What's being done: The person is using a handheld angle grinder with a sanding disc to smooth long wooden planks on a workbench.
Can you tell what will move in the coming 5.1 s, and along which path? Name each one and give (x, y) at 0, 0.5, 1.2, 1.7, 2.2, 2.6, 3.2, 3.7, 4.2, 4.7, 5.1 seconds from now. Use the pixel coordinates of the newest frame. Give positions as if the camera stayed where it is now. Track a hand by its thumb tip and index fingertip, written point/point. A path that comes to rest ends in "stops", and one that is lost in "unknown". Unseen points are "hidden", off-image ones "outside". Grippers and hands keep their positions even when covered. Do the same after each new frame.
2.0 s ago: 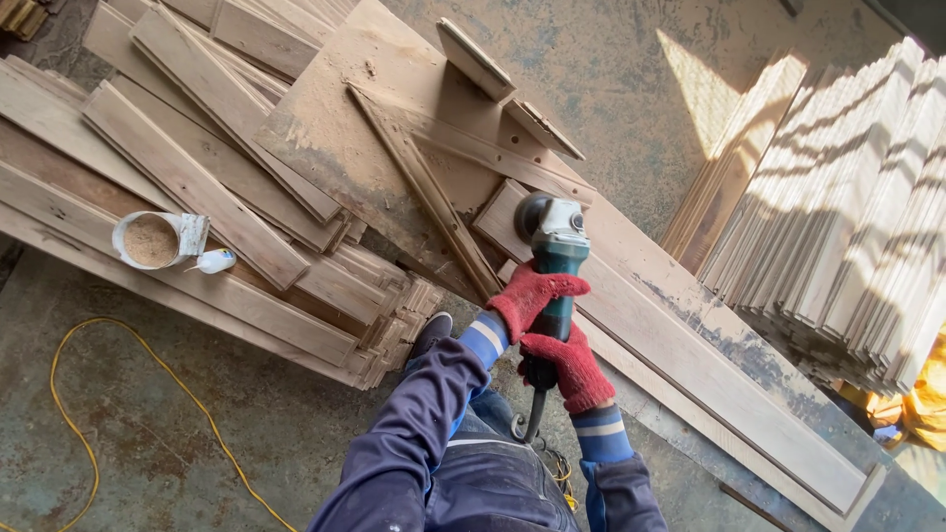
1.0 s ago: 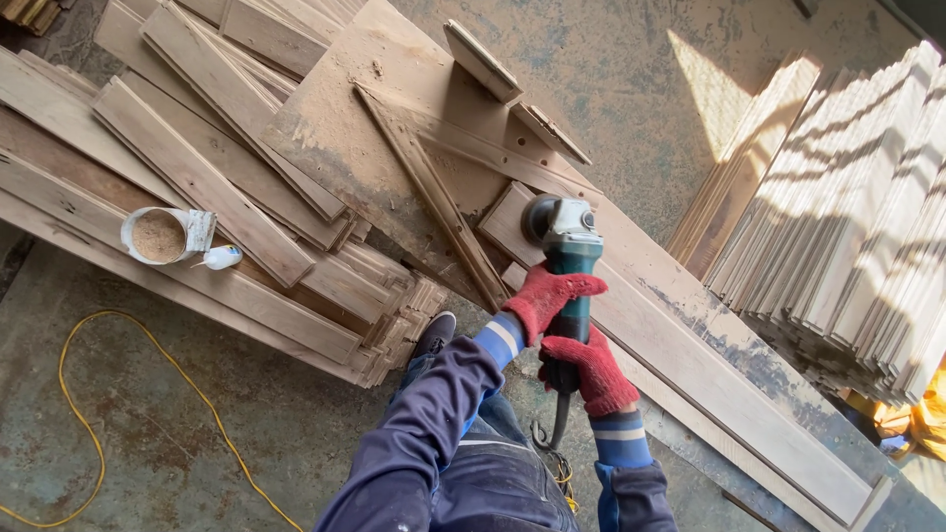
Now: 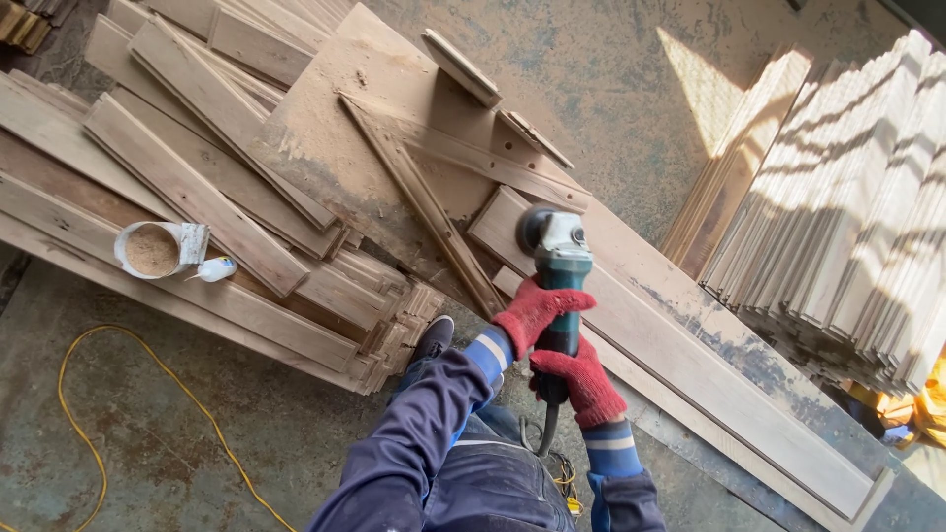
teal angle grinder: (562, 281) (711, 409) (635, 343) (540, 268) (664, 356) (723, 428) (644, 382) (552, 322) (617, 364) (683, 416) (629, 377)
left hand: (587, 304)/(577, 290) (734, 440)/(714, 419) (657, 368)/(646, 348) (567, 287)/(551, 273) (689, 384)/(666, 358) (747, 464)/(720, 430) (672, 412)/(647, 381) (579, 343)/(562, 321) (642, 391)/(622, 365) (702, 448)/(685, 427) (649, 407)/(638, 384)
right hand: (540, 359)/(542, 343) (663, 457)/(652, 449) (598, 405)/(594, 396) (510, 340)/(524, 332) (617, 414)/(621, 406) (670, 465)/(670, 458) (592, 439)/(599, 431) (508, 396)/(522, 385) (558, 425)/(569, 413) (632, 465)/(622, 452) (584, 439)/(580, 428)

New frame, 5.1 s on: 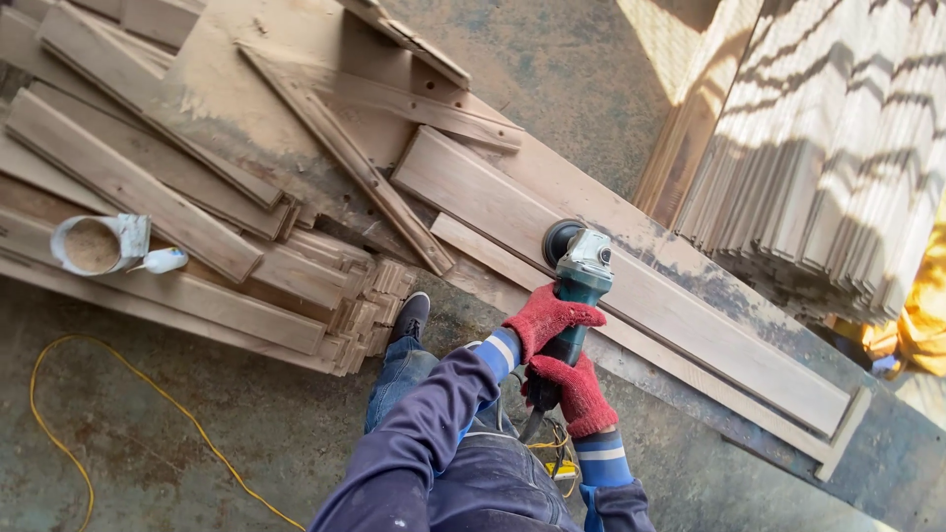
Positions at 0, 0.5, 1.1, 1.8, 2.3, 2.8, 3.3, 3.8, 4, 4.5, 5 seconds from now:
teal angle grinder: (576, 296) (450, 242) (508, 272) (470, 252) (424, 239) (430, 243) (574, 308) (465, 250) (443, 237) (611, 335) (518, 247)
left hand: (596, 319)/(589, 303) (481, 252)/(467, 242) (532, 284)/(524, 269) (496, 260)/(493, 247) (456, 246)/(446, 233) (453, 254)/(453, 240) (591, 326)/(584, 310) (489, 263)/(480, 245) (476, 247)/(463, 236) (631, 356)/(619, 336) (547, 261)/(532, 245)
right hand: (539, 363)/(537, 357) (421, 322)/(437, 314) (493, 351)/(498, 333) (459, 335)/(471, 323) (427, 328)/(441, 312) (429, 328)/(443, 317) (554, 382)/(551, 372) (457, 331)/(461, 309) (436, 319)/(448, 301) (575, 402)/(570, 393) (491, 323)/(500, 317)

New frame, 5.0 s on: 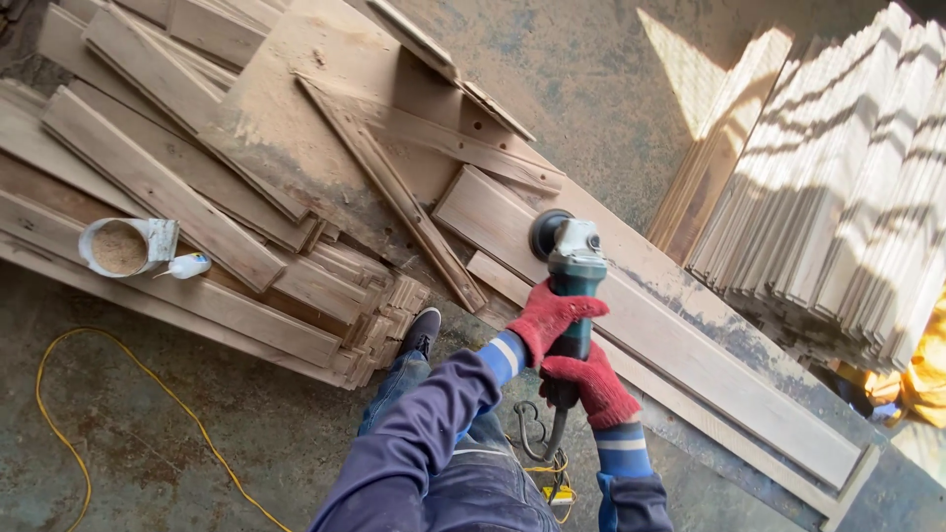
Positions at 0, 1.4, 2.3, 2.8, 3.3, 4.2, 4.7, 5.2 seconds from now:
teal angle grinder: (573, 291) (697, 396) (669, 359) (623, 333) (700, 384) (561, 275) (520, 255) (697, 398)
left hand: (603, 310)/(585, 288) (724, 426)/(704, 403) (696, 386)/(670, 358) (651, 352)/(626, 331) (726, 415)/(698, 387) (594, 294)/(570, 276) (548, 267)/(522, 255) (724, 434)/(696, 401)
right hand: (543, 367)/(549, 360) (648, 448)/(639, 438) (629, 421)/(634, 410) (599, 405)/(607, 389) (648, 429)/(657, 426) (523, 355)/(542, 333) (495, 344)/(513, 311) (637, 444)/(645, 436)

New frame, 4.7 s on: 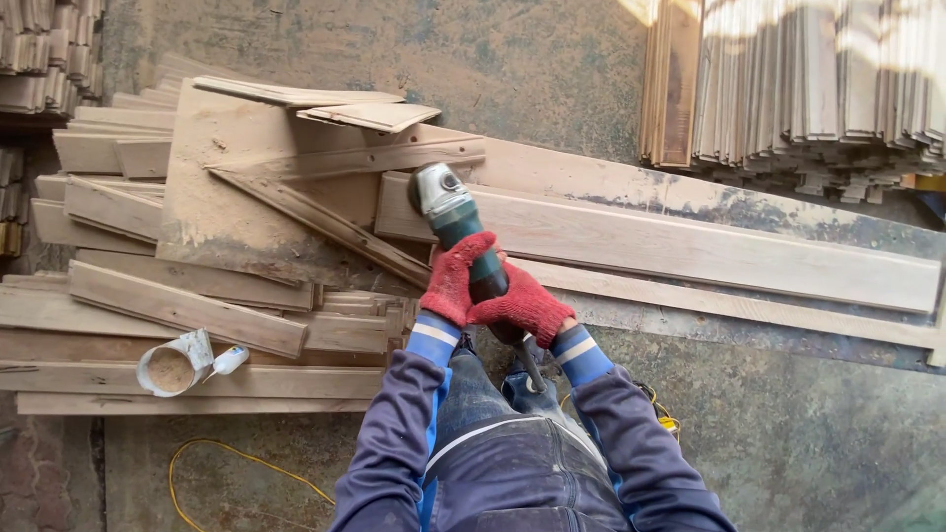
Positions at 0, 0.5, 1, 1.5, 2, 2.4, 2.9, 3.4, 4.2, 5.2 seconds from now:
teal angle grinder: (463, 233) (702, 294) (701, 306) (549, 262) (418, 253) (556, 277) (437, 260) (566, 288) (423, 256) (469, 268)
left hand: (495, 232)/(475, 230) (739, 319)/(707, 296) (744, 328)/(707, 306) (585, 270)/(562, 259) (451, 249)/(439, 244) (575, 290)/(569, 275) (461, 267)/(454, 258) (581, 307)/(577, 284) (461, 254)/(445, 246) (493, 273)/(483, 263)
right hand: (462, 322)/(476, 286) (654, 361)/(667, 350) (658, 377)/(669, 361) (542, 345)/(558, 324) (427, 341)/(442, 309) (555, 356)/(555, 344) (459, 343)/(456, 311) (562, 364)/(563, 346) (428, 340)/(442, 312) (466, 356)/(482, 331)

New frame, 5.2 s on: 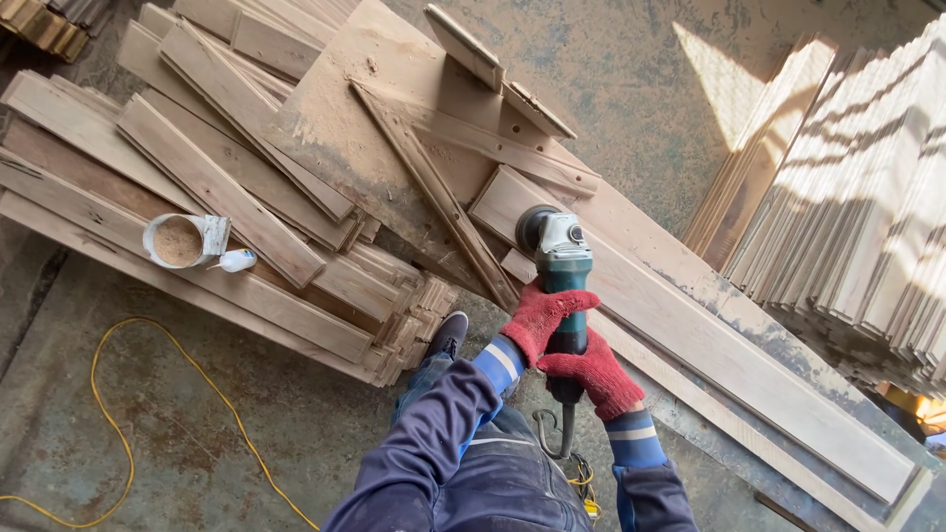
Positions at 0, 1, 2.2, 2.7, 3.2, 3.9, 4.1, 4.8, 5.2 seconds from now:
teal angle grinder: (565, 285) (510, 256) (639, 314) (662, 325) (638, 301) (614, 285) (671, 327) (685, 359) (643, 331)
left hand: (590, 300)/(575, 286) (544, 266)/(524, 259) (669, 334)/(646, 317) (691, 349)/(664, 329) (663, 317)/(641, 304) (640, 299)/(621, 289) (691, 345)/(674, 337) (734, 393)/(693, 364) (683, 357)/(653, 335)
right hand: (531, 365)/(549, 348) (493, 343)/(510, 313) (609, 389)/(620, 356) (626, 394)/(636, 371) (608, 375)/(617, 348) (592, 367)/(596, 332) (631, 393)/(636, 365) (640, 423)/(651, 398) (611, 405)/(620, 370)

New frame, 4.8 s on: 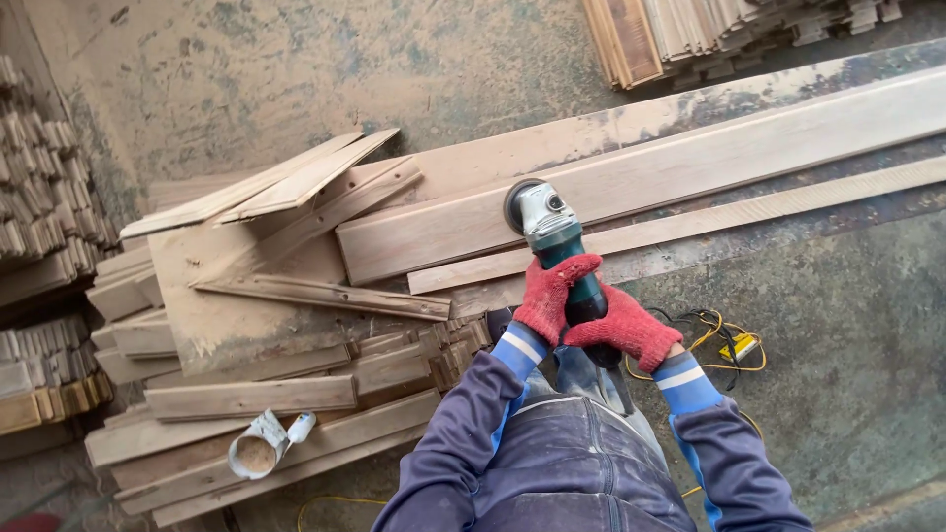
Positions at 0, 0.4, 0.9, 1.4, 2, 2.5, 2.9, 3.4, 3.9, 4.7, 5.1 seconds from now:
teal angle grinder: (562, 254) (502, 268) (587, 250) (461, 275) (496, 268) (487, 267) (647, 251) (624, 269) (617, 282) outside outside
long pale wooden plank: (647, 176) (647, 176) (647, 176) (647, 176) (647, 176) (647, 176) (647, 176) (647, 176) (647, 176) (619, 200) (645, 205)
left hand: (611, 254)/(580, 248) (543, 262)/(522, 258) (632, 257)/(605, 247) (495, 268)/(481, 268) (528, 265)/(512, 261) (518, 265)/(508, 261) (693, 260)/(658, 248) (671, 276)/(633, 262) (676, 300)/(634, 267) (755, 171)/(740, 143) (773, 191)/(749, 172)
right hand: (562, 343)/(572, 305) (517, 355)/(524, 308) (578, 336)/(592, 303) (487, 360)/(491, 313) (505, 358)/(510, 313) (507, 355)/(511, 311) (631, 334)/(642, 307) (617, 354)/(627, 323) (587, 360)/(594, 317) outside outside

